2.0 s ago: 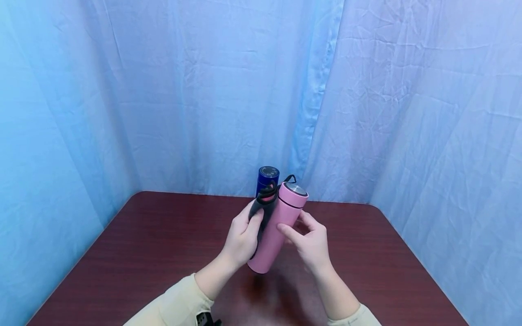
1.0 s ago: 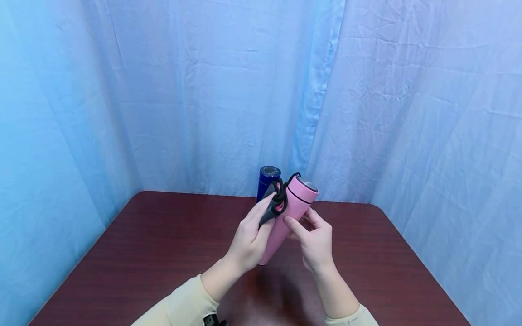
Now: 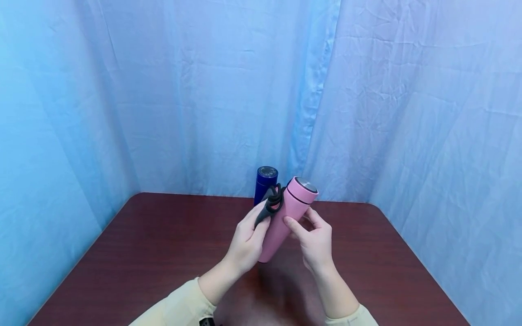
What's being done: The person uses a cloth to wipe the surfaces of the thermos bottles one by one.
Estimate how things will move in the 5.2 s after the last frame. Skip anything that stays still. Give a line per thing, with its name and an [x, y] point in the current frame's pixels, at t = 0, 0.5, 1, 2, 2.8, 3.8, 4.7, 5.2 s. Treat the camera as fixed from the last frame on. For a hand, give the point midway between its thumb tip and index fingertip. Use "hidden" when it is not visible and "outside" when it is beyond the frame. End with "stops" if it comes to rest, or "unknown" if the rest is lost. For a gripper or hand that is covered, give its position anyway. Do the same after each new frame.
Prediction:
dark gray folded cloth: [269, 208] [263, 213] [271, 209] [269, 208] [263, 225] [273, 203] [277, 217] [268, 212]
pink thermos bottle: [285, 220] [287, 218] [288, 219] [293, 216] [298, 219] [286, 223] [303, 211] [299, 210]
left hand: [273, 206] [267, 208] [276, 210] [276, 204] [274, 209] [280, 201] [277, 217] [289, 219]
right hand: [291, 210] [295, 209] [293, 208] [303, 209] [312, 214] [299, 212] [317, 201] [315, 205]

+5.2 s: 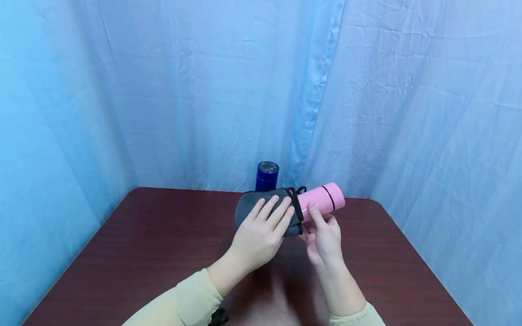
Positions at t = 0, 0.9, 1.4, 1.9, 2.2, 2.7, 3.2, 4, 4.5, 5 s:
dark gray folded cloth: [268, 210] [272, 211] [273, 224] [287, 202] [278, 215] [271, 200] [273, 223] [264, 243] [269, 227] [283, 212]
pink thermos bottle: [300, 207] [303, 208] [311, 208] [290, 223] [305, 212] [289, 222] [305, 216] [320, 216] [292, 228] [303, 219]
left hand: [290, 217] [293, 212] [275, 223] [290, 201] [283, 210] [278, 198] [278, 212] [279, 220] [281, 208] [286, 208]
right hand: [317, 203] [320, 203] [323, 200] [297, 210] [314, 203] [299, 214] [313, 213] [337, 207] [304, 217] [313, 208]

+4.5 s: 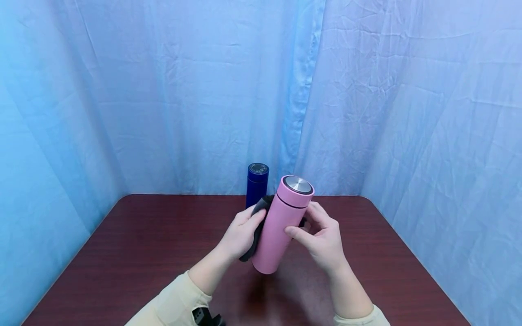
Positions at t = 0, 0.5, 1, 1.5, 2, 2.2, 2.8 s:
dark gray folded cloth: [259, 226] [272, 210] [266, 223] [276, 203] [271, 230] [282, 225] [279, 201]
pink thermos bottle: [281, 225] [292, 217] [291, 220] [288, 226] [304, 216] [312, 212] [288, 227]
left hand: [271, 207] [275, 206] [272, 209] [283, 212] [278, 219] [284, 231] [283, 202]
right hand: [293, 215] [302, 206] [304, 207] [297, 208] [320, 200] [326, 197] [304, 206]

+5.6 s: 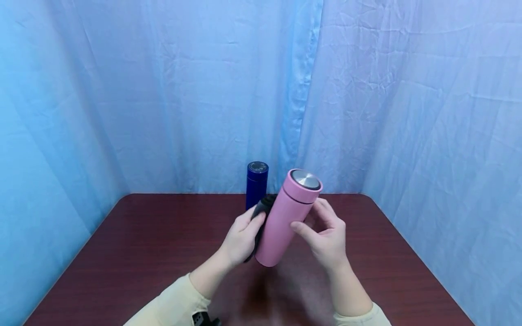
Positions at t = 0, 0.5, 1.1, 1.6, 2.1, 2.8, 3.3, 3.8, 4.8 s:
dark gray folded cloth: [261, 223] [259, 221] [261, 235] [265, 201] [274, 204] [277, 218] [281, 222] [288, 210] [281, 205]
pink thermos bottle: [287, 218] [288, 220] [309, 207] [284, 222] [287, 221] [299, 214] [307, 209] [299, 213] [291, 219]
left hand: [270, 206] [270, 203] [273, 213] [274, 202] [278, 214] [289, 229] [283, 227] [292, 218] [284, 207]
right hand: [299, 210] [302, 212] [324, 197] [298, 207] [299, 202] [312, 197] [321, 195] [311, 198] [303, 201]

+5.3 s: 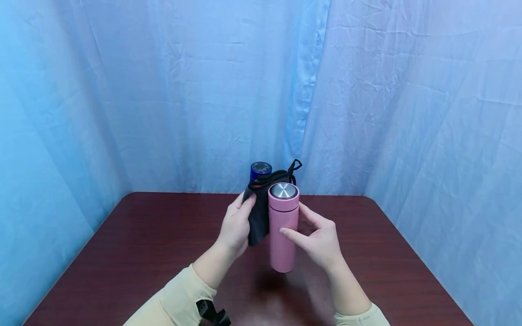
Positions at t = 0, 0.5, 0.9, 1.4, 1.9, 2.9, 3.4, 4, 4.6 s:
dark gray folded cloth: [260, 207] [268, 197] [257, 213] [269, 195] [263, 217] [267, 211] [271, 220] [254, 217] [220, 222]
pink thermos bottle: [283, 227] [289, 228] [284, 218] [288, 224] [292, 212] [311, 201] [319, 198] [318, 199] [301, 199]
left hand: [261, 188] [285, 204] [266, 185] [285, 198] [273, 192] [253, 190] [257, 196] [241, 191] [213, 196]
right hand: [288, 215] [286, 220] [286, 218] [288, 218] [300, 210] [322, 206] [329, 204] [329, 203] [313, 195]

